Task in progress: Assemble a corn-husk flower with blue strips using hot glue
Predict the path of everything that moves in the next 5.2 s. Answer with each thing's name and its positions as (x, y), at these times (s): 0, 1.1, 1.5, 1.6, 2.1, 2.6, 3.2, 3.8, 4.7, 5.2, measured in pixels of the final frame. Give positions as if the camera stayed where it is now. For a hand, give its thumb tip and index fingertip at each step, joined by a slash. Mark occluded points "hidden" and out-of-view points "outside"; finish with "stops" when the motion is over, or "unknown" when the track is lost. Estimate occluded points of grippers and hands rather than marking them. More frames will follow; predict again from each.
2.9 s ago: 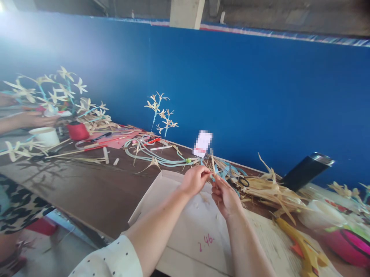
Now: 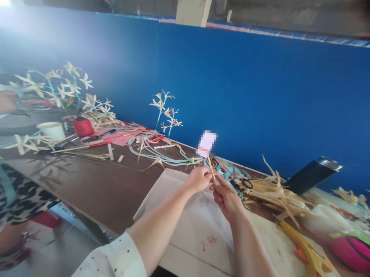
thin flat wooden stick: (212, 169) (234, 169) (211, 170) (211, 169) (220, 168) (237, 169) (232, 168) (229, 168) (223, 163) (213, 167)
small corn-husk petal: (212, 177) (211, 172) (211, 175) (211, 175) (213, 177) (204, 195) stops
left hand: (210, 175)/(212, 178) (207, 174)/(207, 178) (210, 175)/(211, 179) (209, 176)/(210, 180) (209, 177)/(209, 180) (202, 197)/(202, 198) (194, 190)/(195, 189) (190, 192)/(193, 189) (205, 180)/(206, 178) (209, 175)/(211, 173)
right hand: (215, 183)/(213, 174) (230, 179)/(232, 175) (214, 182)/(211, 176) (214, 181)/(212, 176) (222, 179)/(223, 174) (232, 179)/(236, 175) (228, 179)/(232, 175) (226, 179)/(229, 176) (223, 177)/(223, 173) (216, 181)/(214, 174)

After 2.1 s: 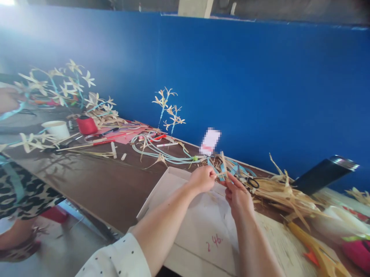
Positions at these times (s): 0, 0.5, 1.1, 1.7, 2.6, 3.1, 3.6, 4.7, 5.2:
thin flat wooden stick: (225, 166) (243, 168) (238, 167) (235, 167) (228, 161) (218, 166) (221, 165) (227, 163) (215, 167)
small corn-husk petal: (219, 176) (209, 194) stops
small corn-husk petal: hidden hidden hidden hidden (211, 174) (215, 173) (216, 175) (222, 175) (214, 174)
left hand: (214, 176)/(213, 179) (207, 196)/(206, 198) (198, 189)/(199, 188) (194, 191)/(197, 188) (210, 179)/(210, 177) (214, 174)/(215, 172) (217, 173)/(216, 175) (218, 175)/(214, 180) (213, 174)/(216, 179)
right hand: (227, 178)/(228, 173) (238, 178)/(242, 174) (234, 178)/(237, 174) (231, 178)/(235, 174) (229, 176)/(228, 172) (221, 180)/(219, 173) (223, 179)/(221, 172) (229, 177)/(231, 172) (220, 181)/(217, 172)

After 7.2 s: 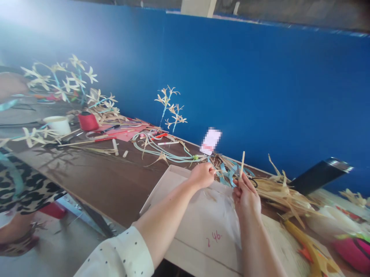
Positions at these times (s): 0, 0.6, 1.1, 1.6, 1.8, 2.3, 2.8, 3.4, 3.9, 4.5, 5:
thin flat wooden stick: (242, 165) (216, 166) (244, 164) (240, 165) (239, 164) (236, 164) (233, 164) (229, 161) (215, 169) (214, 168) (217, 165)
small corn-husk petal: (217, 171) (218, 175) (214, 188) (212, 192) (212, 192) (212, 192) (212, 192) hidden hidden hidden hidden
left hand: (215, 172)/(214, 176) (215, 172)/(214, 176) (215, 189)/(213, 189) (205, 184)/(210, 185) (201, 180)/(207, 179) (197, 184)/(200, 183) (197, 183)/(200, 183) (210, 181)/(210, 179) (216, 176)/(217, 175) (216, 176)/(216, 179) (219, 176)/(217, 180)
right hand: (237, 177)/(240, 172) (220, 178)/(219, 172) (239, 176)/(244, 173) (236, 176)/(239, 172) (235, 176)/(238, 172) (233, 176)/(235, 172) (231, 176)/(233, 173) (230, 176)/(228, 171) (219, 180)/(216, 175) stops

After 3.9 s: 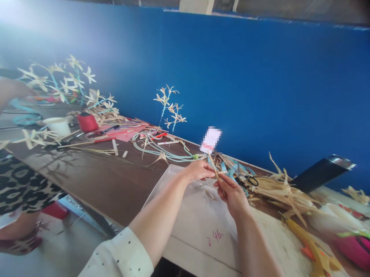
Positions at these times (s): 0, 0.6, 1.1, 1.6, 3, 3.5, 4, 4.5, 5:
thin flat wooden stick: (214, 168) (214, 167) (217, 164) (217, 164) (225, 159) (231, 162) (217, 164) (241, 164) (239, 164)
small corn-husk petal: (214, 174) (215, 176) (218, 175) (218, 174) (218, 171) (221, 173) (218, 174) (210, 182) (209, 183)
left hand: (216, 175)/(217, 174) (216, 174)/(215, 177) (219, 175)/(217, 179) (216, 173)/(215, 178) (216, 170)/(215, 175) (215, 174)/(214, 178) (216, 171)/(214, 176) (209, 186)/(207, 185) (208, 183)/(206, 183)
right hand: (219, 178)/(216, 174) (219, 178)/(216, 173) (221, 177)/(218, 173) (221, 175)/(221, 171) (228, 175)/(227, 167) (231, 174)/(232, 169) (221, 176)/(219, 170) (237, 175)/(241, 171) (235, 175)/(238, 171)

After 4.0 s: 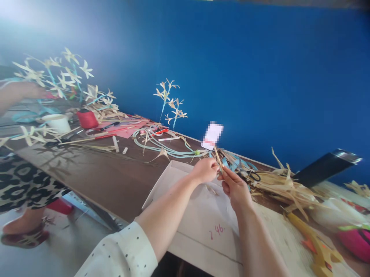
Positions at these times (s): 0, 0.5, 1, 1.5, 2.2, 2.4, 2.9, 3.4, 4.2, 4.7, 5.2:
thin flat wooden stick: (219, 160) (243, 160) (241, 160) (239, 159) (239, 159) (239, 160) (237, 159) (234, 158) (228, 157) (227, 156) (219, 161)
small corn-husk petal: (220, 169) (212, 178) (210, 179) hidden hidden hidden hidden hidden hidden hidden hidden
small corn-husk petal: hidden hidden hidden hidden hidden (214, 189) (212, 186) (217, 172) (220, 167) (221, 166) (219, 169)
left hand: (217, 167)/(216, 172) (211, 181)/(209, 181) (210, 178)/(208, 179) (206, 189)/(208, 186) (207, 186)/(212, 187) (208, 187)/(210, 187) (211, 185)/(212, 185) (215, 171)/(214, 172) (216, 169)/(219, 168) (220, 167)/(219, 169) (219, 171)/(219, 172)
right hand: (223, 172)/(221, 166) (239, 171)/(243, 167) (237, 170)/(240, 167) (236, 171)/(238, 167) (236, 171)/(238, 167) (235, 171)/(237, 167) (234, 171)/(236, 167) (232, 170)/(230, 168) (229, 171)/(228, 166) (229, 172)/(227, 166) (223, 172)/(221, 168)

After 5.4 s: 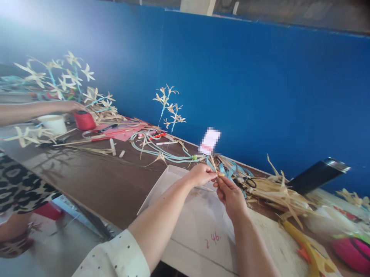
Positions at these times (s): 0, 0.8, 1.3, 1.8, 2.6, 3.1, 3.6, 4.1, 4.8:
thin flat wooden stick: (214, 167) (227, 162) (215, 163) (235, 161) (227, 162) (214, 164) (235, 162) (213, 164) (213, 164)
small corn-husk petal: (216, 175) (222, 172) (216, 173) (216, 168) (220, 172) (215, 173) (213, 169) stops
left hand: (217, 175)/(214, 179) (217, 172)/(214, 177) (214, 171)/(214, 176) (212, 169)/(211, 174) (213, 171)/(212, 176) (212, 171)/(213, 176) (209, 170)/(210, 174) (211, 172)/(211, 176) (211, 169)/(211, 174)
right hand: (219, 179)/(216, 174) (229, 175)/(230, 171) (219, 178)/(218, 171) (233, 176)/(234, 169) (226, 175)/(228, 171) (217, 178)/(216, 170) (232, 176)/(236, 168) (215, 177)/(215, 171) (215, 178)/(215, 169)

